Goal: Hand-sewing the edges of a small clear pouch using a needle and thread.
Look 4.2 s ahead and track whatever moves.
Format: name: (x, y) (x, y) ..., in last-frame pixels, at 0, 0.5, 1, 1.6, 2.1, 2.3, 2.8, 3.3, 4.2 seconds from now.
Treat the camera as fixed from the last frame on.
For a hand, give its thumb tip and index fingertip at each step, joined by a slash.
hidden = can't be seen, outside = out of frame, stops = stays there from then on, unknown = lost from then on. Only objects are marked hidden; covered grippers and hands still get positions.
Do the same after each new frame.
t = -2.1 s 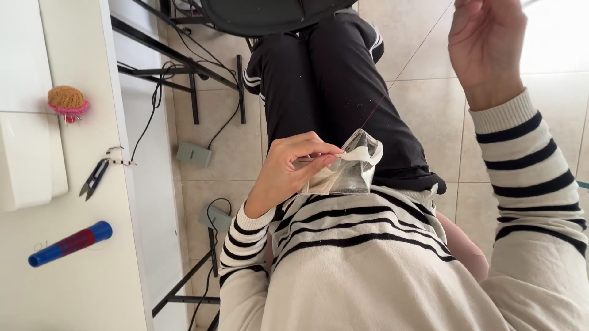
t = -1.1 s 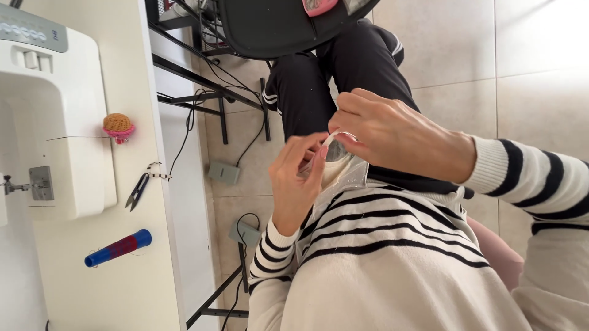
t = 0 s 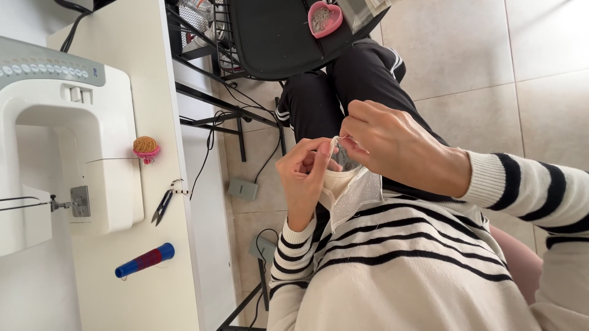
clear pouch with cream trim: (346, 179) (348, 182) (349, 184) (338, 183) (344, 168) (337, 169) (337, 168) (334, 171) (327, 177)
sewing needle with red thread: (341, 138) (340, 141) (341, 138) (329, 141) (347, 75) (320, 122) (331, 148) (327, 153) (314, 161)
left hand: (329, 144)/(335, 147) (338, 142)/(336, 143) (338, 146)/(335, 143) (331, 153)/(328, 147) (338, 163)/(339, 164) (333, 162)/(333, 159) (330, 161)/(333, 162) (331, 161)/(333, 162) (325, 158)/(324, 160)
right hand: (344, 136)/(355, 143) (344, 141)/(355, 145) (343, 141)/(349, 141) (331, 144)/(336, 143) (356, 55)/(333, 49) (331, 132)/(323, 135) (327, 141)/(329, 149) (324, 145)/(328, 151) (320, 163)/(328, 166)

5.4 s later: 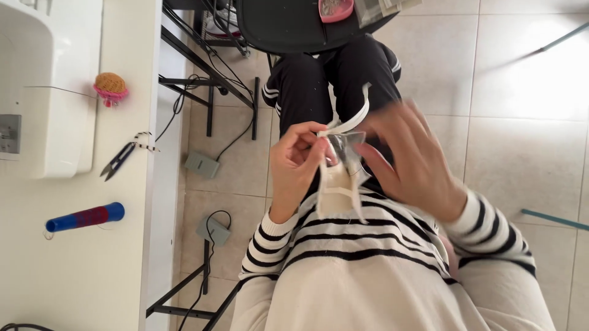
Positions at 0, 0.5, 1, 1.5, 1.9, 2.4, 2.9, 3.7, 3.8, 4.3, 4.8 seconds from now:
clear pouch with cream trim: (340, 175) (349, 175) (352, 156) (352, 157) (354, 157) (357, 160) stops
sewing needle with red thread: hidden (336, 134) (341, 116) (344, 116) (342, 119) (344, 121) (344, 119) (343, 124) stops
left hand: (326, 138)/(328, 130) (333, 141)/(332, 138) (341, 128)/(340, 117) (342, 123)/(341, 115) (344, 125)/(342, 117) (345, 127)/(345, 117) (344, 127)/(344, 118) (342, 122)/(344, 123) (342, 124)/(343, 123) (343, 127)/(340, 129) (341, 126)/(341, 127)
right hand: (362, 153)/(362, 134) (335, 138)/(340, 133) (344, 120)/(345, 114) (347, 117)/(347, 112) (341, 119)/(343, 114) (346, 117)/(349, 121) (351, 118)/(350, 122) (347, 129)/(350, 125) (347, 131)/(350, 125) (355, 128)/(354, 125) (362, 111)/(356, 110)

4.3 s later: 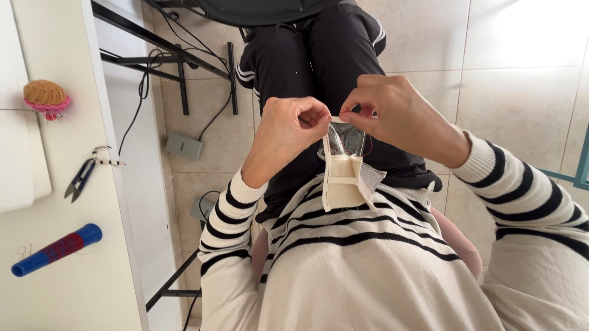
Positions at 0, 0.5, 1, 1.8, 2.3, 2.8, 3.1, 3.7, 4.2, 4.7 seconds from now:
clear pouch with cream trim: (345, 162) (347, 160) (350, 163) (353, 164) (351, 166) (360, 169) (355, 180) (347, 174) stops
sewing needle with red thread: (333, 118) (331, 118) (332, 121) (335, 122) (337, 122) (338, 128) (337, 135) (423, 6) (399, 40) (348, 130)
left hand: (332, 120)/(329, 122) (331, 120)/(331, 121) (326, 119)/(330, 128) (327, 122)/(331, 130) (339, 123)/(337, 127) (337, 131)/(338, 134) (338, 142)/(337, 142) (330, 139)/(330, 142) stops
right hand: (346, 121)/(345, 117) (354, 103)/(346, 101) (354, 121)/(351, 123) (367, 121)/(361, 131) (348, 124)/(352, 134) (348, 119)/(352, 111) (343, 140)/(333, 133) (443, 0)/(441, 2) (411, 30)/(401, 51) (356, 139)/(357, 137)

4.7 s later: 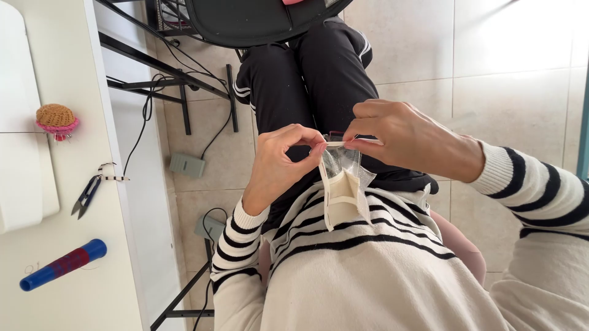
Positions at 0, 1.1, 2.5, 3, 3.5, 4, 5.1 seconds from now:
sewing needle with red thread: (341, 136) (343, 133) (341, 126) (363, 236) (366, 122) (340, 133) (415, 190)
left hand: (326, 147)/(324, 146) (336, 140)/(338, 141) (335, 138)/(335, 138) (326, 132)/(326, 134) (327, 134)/(338, 131) (330, 139)/(338, 135) (333, 131)/(335, 133)
right hand: (349, 145)/(350, 142) (350, 126)/(350, 130) (347, 125)/(343, 126) (399, 256)/(391, 252) (373, 144)/(367, 139) (346, 136)/(354, 130) (443, 176)/(425, 190)

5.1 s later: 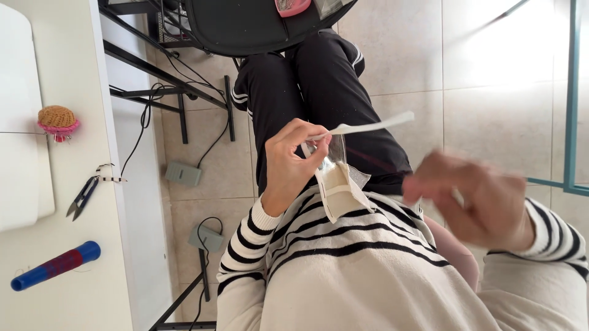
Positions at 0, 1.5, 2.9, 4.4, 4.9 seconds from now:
clear pouch with cream trim: (338, 175) (343, 175) (341, 182) (351, 171) (353, 170)
sewing needle with red thread: (405, 187) (342, 139) (344, 117) (344, 134) (346, 137)
left hand: (328, 135)/(330, 137) (330, 138)/(330, 135) (334, 148)/(334, 150) (331, 137)/(334, 132) (333, 137)/(337, 130)
right hand: (431, 174)/(413, 186) (352, 140)/(350, 145) (350, 106)/(351, 109) (350, 142)/(357, 140) (351, 146)/(357, 141)

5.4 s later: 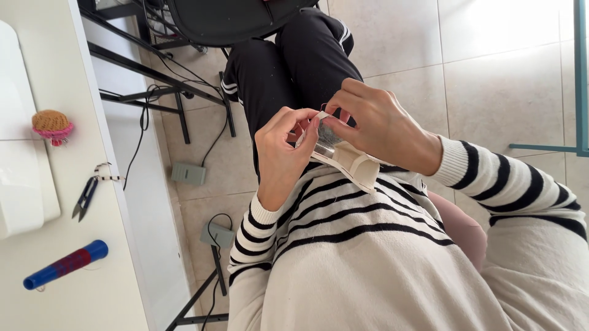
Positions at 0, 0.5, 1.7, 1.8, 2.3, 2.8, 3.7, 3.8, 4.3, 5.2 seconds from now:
clear pouch with cream trim: (339, 153) (338, 158) (319, 135) (320, 137) (321, 139) (322, 140) (325, 153) (326, 153) (332, 156) (333, 158)
sewing needle with red thread: (324, 109) (328, 110) (326, 129) (327, 131) (329, 130) (328, 132) (326, 130) (324, 127) (324, 119) (325, 116)
left hand: (318, 117)/(319, 112) (320, 124)/(320, 121) (321, 143)/(323, 148) (322, 143)/(323, 148) (323, 144)/(323, 149) (324, 142)/(325, 146) (325, 141)/(325, 140) (327, 137)/(326, 136) (325, 125)/(326, 125) (325, 123)/(325, 123)
right hand: (331, 120)/(331, 115) (343, 115)/(332, 109) (336, 121)/(329, 125) (336, 121)/(330, 125) (339, 120)/(330, 123) (333, 127)/(328, 125) (331, 118)/(331, 127) (326, 115)/(327, 123) (320, 116)/(323, 117) (323, 107)/(324, 112)

